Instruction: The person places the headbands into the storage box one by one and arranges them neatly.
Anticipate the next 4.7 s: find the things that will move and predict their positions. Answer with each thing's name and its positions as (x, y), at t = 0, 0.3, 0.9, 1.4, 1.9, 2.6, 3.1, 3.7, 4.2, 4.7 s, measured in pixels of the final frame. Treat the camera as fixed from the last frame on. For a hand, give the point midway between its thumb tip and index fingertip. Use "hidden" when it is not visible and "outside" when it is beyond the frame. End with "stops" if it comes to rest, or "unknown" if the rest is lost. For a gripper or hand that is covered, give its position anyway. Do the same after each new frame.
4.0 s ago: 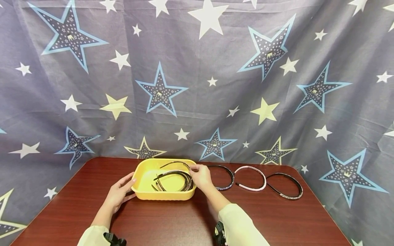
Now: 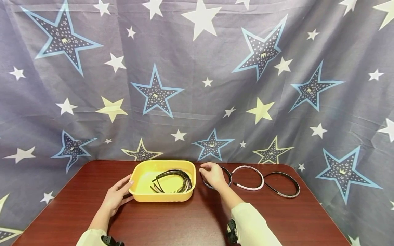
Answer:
right hand: (196, 168) (200, 169) (211, 171) (224, 173) (239, 175) (263, 182) (276, 189) (279, 194) stops

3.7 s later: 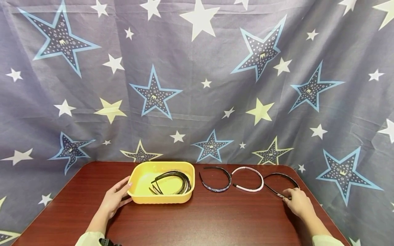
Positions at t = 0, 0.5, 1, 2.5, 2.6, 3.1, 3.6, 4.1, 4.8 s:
black headband with silver decoration: (283, 185) (283, 187) (286, 187) (271, 180) (271, 180) (265, 179) (255, 177) (247, 176) (240, 175)
right hand: (279, 196) (279, 198) (281, 196) (266, 189) (265, 189) (259, 189) (251, 187) (243, 186) (237, 186)

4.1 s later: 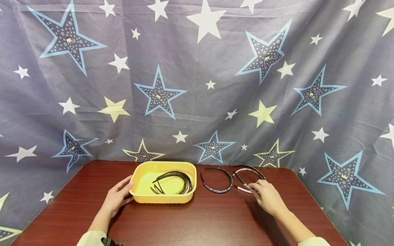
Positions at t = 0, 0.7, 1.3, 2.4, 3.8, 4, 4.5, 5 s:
black headband with silver decoration: (250, 177) (243, 176) (234, 178) (218, 176) (202, 173) (198, 173) (190, 173) (182, 175)
right hand: (245, 188) (239, 188) (230, 189) (214, 187) (198, 185) (195, 184) (188, 186) (180, 187)

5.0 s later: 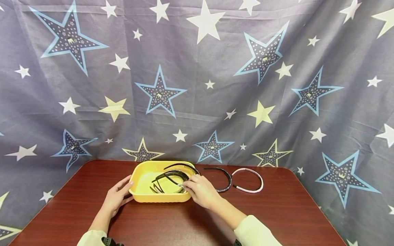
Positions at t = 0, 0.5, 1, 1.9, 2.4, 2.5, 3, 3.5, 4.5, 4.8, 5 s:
black headband with silver decoration: (182, 174) (176, 176) (175, 176) (175, 178) stops
right hand: (180, 186) (174, 188) (171, 187) (170, 188) (169, 189) (169, 189) (169, 189) (169, 189) (183, 181) (190, 181) (194, 181)

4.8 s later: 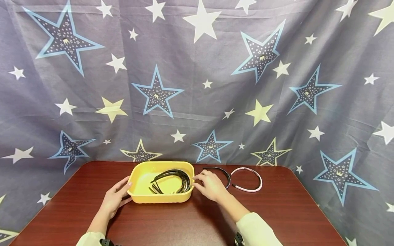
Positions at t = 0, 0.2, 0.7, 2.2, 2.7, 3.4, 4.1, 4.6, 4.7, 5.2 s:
pale pink headband: (246, 179) (246, 179) (246, 179) (246, 179) (247, 179) (250, 180) (246, 175) (244, 174) (244, 174) (238, 172)
right hand: (189, 181) (193, 181) (208, 181) (244, 188) (247, 190) (246, 190) (240, 185) (238, 184) (238, 184) (234, 182)

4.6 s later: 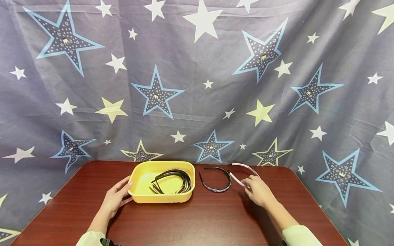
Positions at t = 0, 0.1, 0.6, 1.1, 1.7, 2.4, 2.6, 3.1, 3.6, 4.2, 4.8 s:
pale pink headband: (245, 174) (244, 174) (238, 172) (232, 172) (224, 170) (213, 171) (212, 170) (206, 172) (200, 172) (189, 173) (177, 175)
right hand: (239, 185) (239, 185) (235, 182) (230, 183) (221, 181) (211, 182) (209, 181) (204, 183) (197, 185) (187, 186) (174, 188)

